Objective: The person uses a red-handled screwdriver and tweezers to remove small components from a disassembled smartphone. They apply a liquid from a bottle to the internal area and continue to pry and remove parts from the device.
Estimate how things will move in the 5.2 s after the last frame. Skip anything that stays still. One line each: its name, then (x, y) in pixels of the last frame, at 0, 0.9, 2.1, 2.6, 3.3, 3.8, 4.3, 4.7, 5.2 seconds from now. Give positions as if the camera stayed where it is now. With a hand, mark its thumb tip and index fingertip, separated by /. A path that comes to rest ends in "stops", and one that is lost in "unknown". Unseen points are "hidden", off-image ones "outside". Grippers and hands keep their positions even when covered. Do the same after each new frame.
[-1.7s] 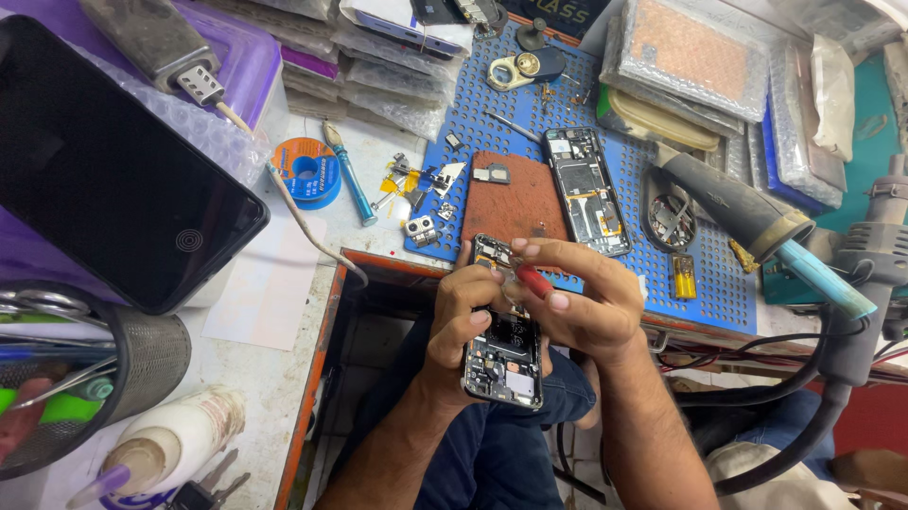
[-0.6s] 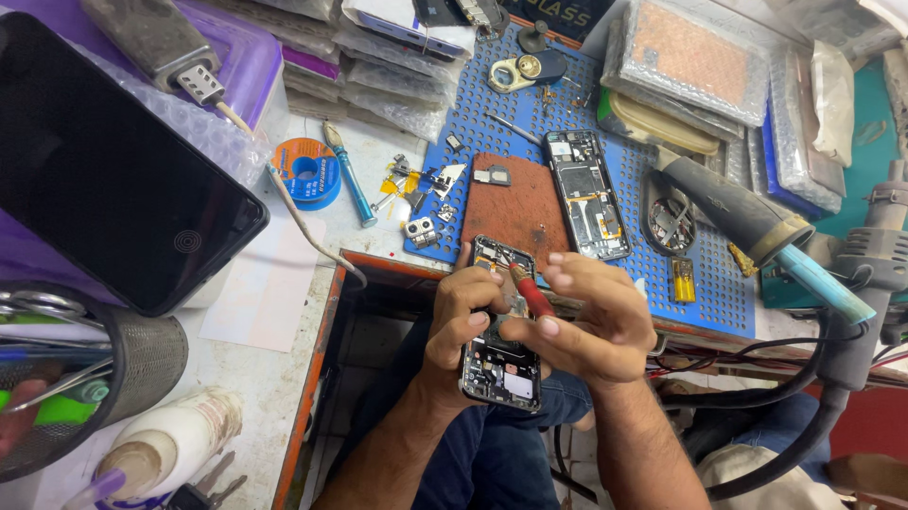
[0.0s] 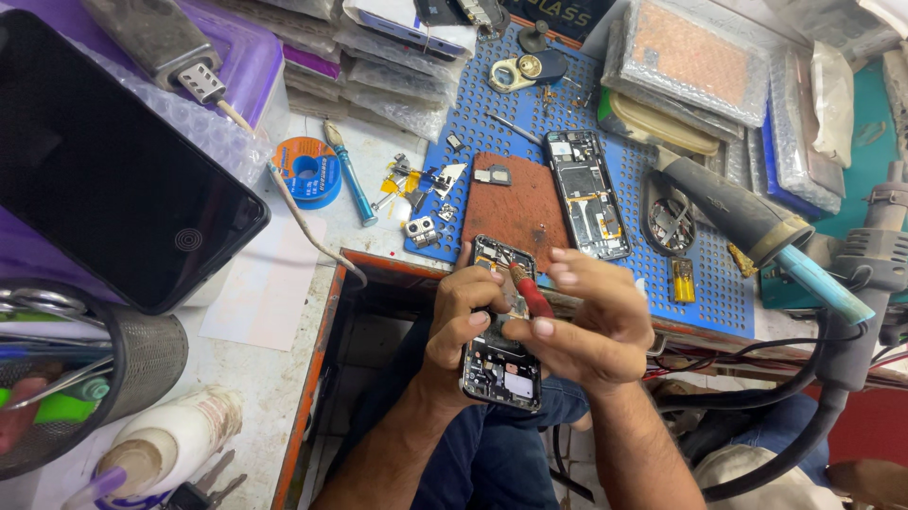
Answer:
red-handled screwdriver: (528, 290) (533, 281) (555, 260) (551, 261) (531, 290) (593, 246) (578, 218) (586, 215) (597, 193)
left hand: (556, 369)/(486, 320) (559, 371)/(487, 320) (553, 340)/(487, 320) (552, 340)/(487, 317) (557, 362)/(488, 321) (543, 338)/(482, 317) (539, 336)/(477, 318) (541, 336)/(478, 319) (528, 334)/(463, 319)
right hand: (508, 331)/(546, 324) (528, 305)/(552, 298) (544, 269)/(585, 250) (540, 268)/(573, 254) (515, 302)/(542, 305) (595, 261)/(661, 245) (577, 235)/(627, 199) (589, 228)/(641, 189) (604, 187)/(593, 170)

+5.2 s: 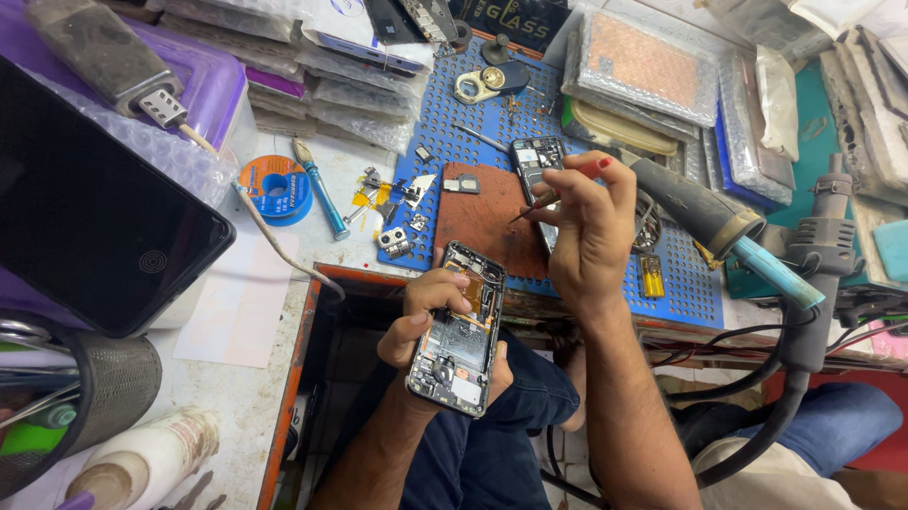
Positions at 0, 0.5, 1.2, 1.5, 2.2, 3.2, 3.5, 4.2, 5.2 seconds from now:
disassembled smartphone frame: (458, 329) (445, 333) (421, 330) (418, 327) (420, 323) (425, 326) stops
red-handled screwdriver: (558, 195) (568, 162) (587, 163) (621, 189) (596, 309) (591, 316) (589, 317) (595, 325) (596, 321)
left hand: (501, 336)/(430, 324) (487, 352)/(414, 316) (451, 365)/(372, 295) (442, 363)/(369, 282) (429, 355)/(369, 264) (438, 362)/(378, 270) (440, 363)/(380, 275) stops
right hand: (564, 189)/(551, 173) (518, 214)/(544, 139) (524, 212)/(582, 128) (570, 214)/(630, 157) (542, 312)/(667, 302) (535, 310)/(655, 318) (532, 316)/(651, 317) (539, 322)/(664, 328) (539, 317)/(666, 321)

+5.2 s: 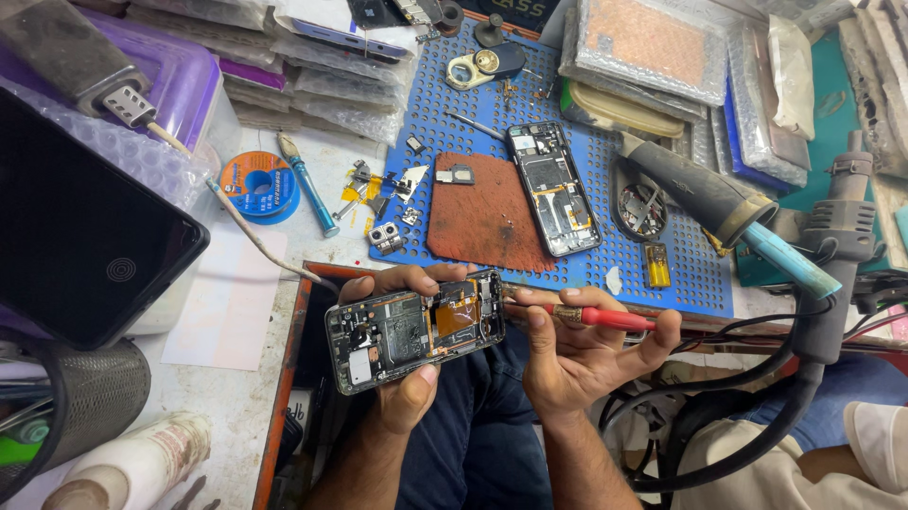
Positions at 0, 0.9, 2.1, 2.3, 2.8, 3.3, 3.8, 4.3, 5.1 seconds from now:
disassembled smartphone frame: (416, 331) (417, 332) (418, 333) (423, 334) (421, 335) (417, 330) (419, 324) (427, 328) (463, 275)
red-handled screwdriver: (594, 316) (593, 314) (602, 309) (554, 319) (532, 302) (564, 263) (618, 296) (603, 282) (520, 223)
left hand: (434, 363)/(369, 275) (432, 368)/(373, 279) (443, 367)/(376, 286) (447, 365)/(381, 292) (451, 362)/(379, 290) (445, 358)/(374, 288) (451, 352)/(378, 277) (458, 356)/(392, 286) (468, 315)/(463, 219)
right hand: (536, 311)/(667, 315) (536, 311)/(665, 313) (557, 309)/(648, 267) (505, 305)/(520, 285) (508, 278)/(517, 274) (551, 255)/(550, 234) (591, 307)/(630, 278) (571, 293)/(666, 268) (518, 243)/(535, 190)

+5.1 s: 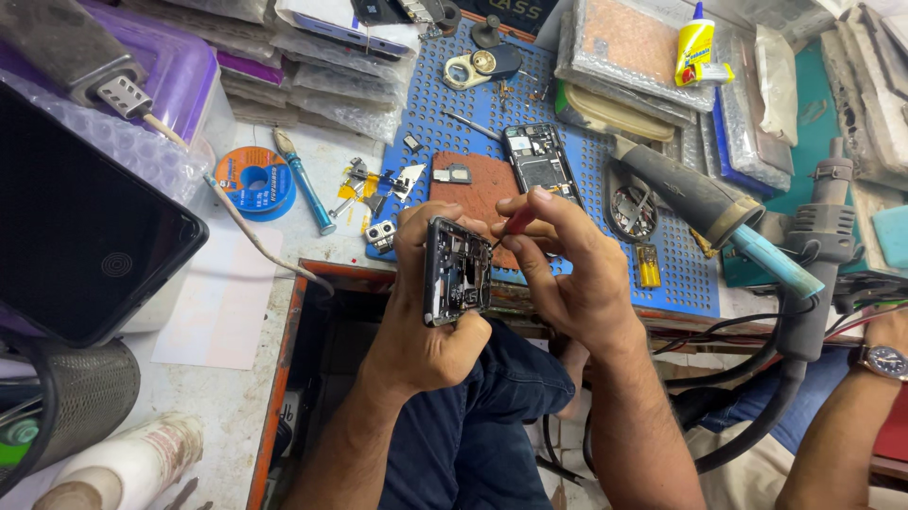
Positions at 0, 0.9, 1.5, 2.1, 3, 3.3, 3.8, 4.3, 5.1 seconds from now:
red-handled screwdriver: (516, 221) (511, 218) (508, 231) (509, 231) (507, 218) (510, 223) (512, 219) (518, 225) (560, 217)
right hand: (514, 240)/(533, 188) (509, 237)/(523, 181) (485, 238)/(515, 200) (512, 234)/(518, 207) (506, 246)/(530, 193) (495, 257)/(525, 202) (510, 245)/(521, 189) (506, 229)/(521, 190) (548, 239)/(606, 180)

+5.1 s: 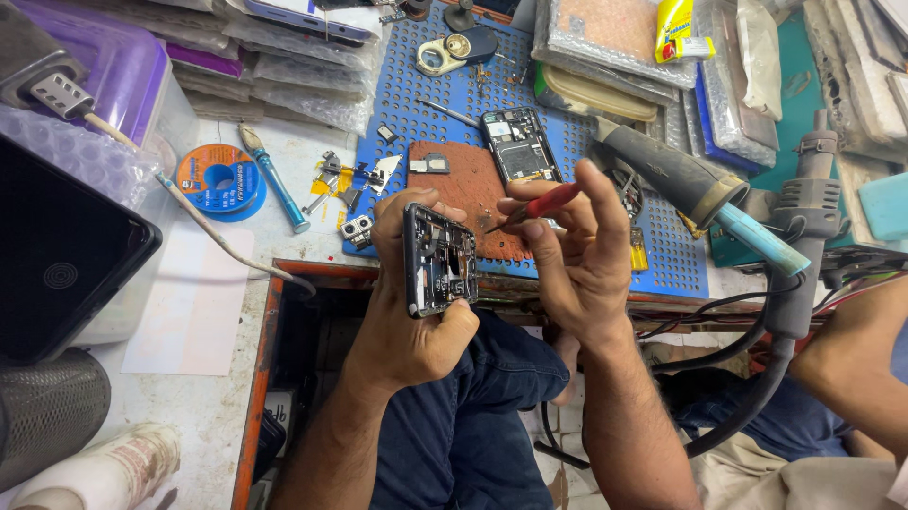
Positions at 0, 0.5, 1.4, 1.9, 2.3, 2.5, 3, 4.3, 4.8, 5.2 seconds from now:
disassembled smartphone frame: (440, 261) (440, 260) (435, 262) (419, 267) (416, 270) (416, 270) (415, 278) (427, 305) stops
red-handled screwdriver: (541, 205) (534, 207) (562, 190) (539, 125) (540, 114) (567, 110) (642, 242) (618, 257) stops
left hand: (449, 307)/(451, 218) (450, 307)/(451, 217) (446, 304)/(449, 215) (435, 302)/(408, 212) (434, 308)/(433, 257) (437, 304)/(439, 256) (433, 315)/(401, 247) (446, 328)/(402, 254) stops
right hand: (530, 228)/(585, 165) (521, 231)/(574, 173) (550, 212)/(619, 167) (498, 189)/(497, 119) (494, 190)/(502, 103) (510, 181)/(527, 96) (568, 251)/(635, 216) (549, 252)/(610, 231) stops

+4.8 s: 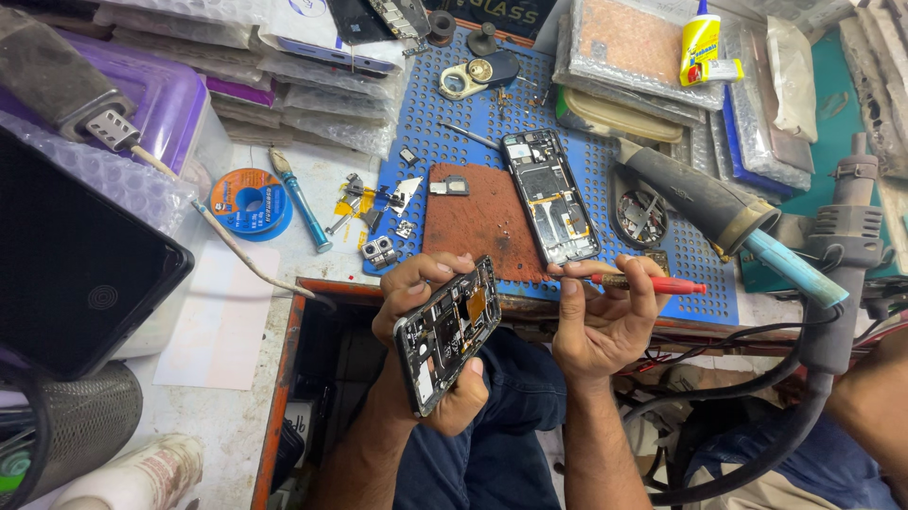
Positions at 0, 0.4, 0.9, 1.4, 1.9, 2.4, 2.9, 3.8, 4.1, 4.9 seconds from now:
disassembled smartphone frame: (447, 333) (450, 331) (418, 318) (440, 329) (442, 330) (452, 292) (470, 300) (478, 300) (479, 302) (447, 316)
red-handled screwdriver: (640, 282) (645, 282) (648, 282) (575, 323) (556, 351) (539, 359) (578, 343) (518, 328) (517, 336) (556, 372)
left hand: (470, 350)/(422, 286) (469, 350)/(423, 281) (428, 355)/(386, 252) (418, 362)/(429, 248) (421, 351)/(443, 251) (377, 288)/(482, 255) (405, 282)/(512, 273) (424, 282)/(494, 272) (422, 278)/(493, 268) (422, 362)/(470, 279)
right hand: (571, 279)/(627, 258) (573, 278)/(634, 259) (576, 282)/(627, 258) (584, 329)/(579, 286) (539, 347)/(510, 341) (520, 356)/(496, 345) (545, 334)/(555, 301) (511, 349)/(496, 321) (507, 350)/(491, 328) (507, 363)/(555, 301)

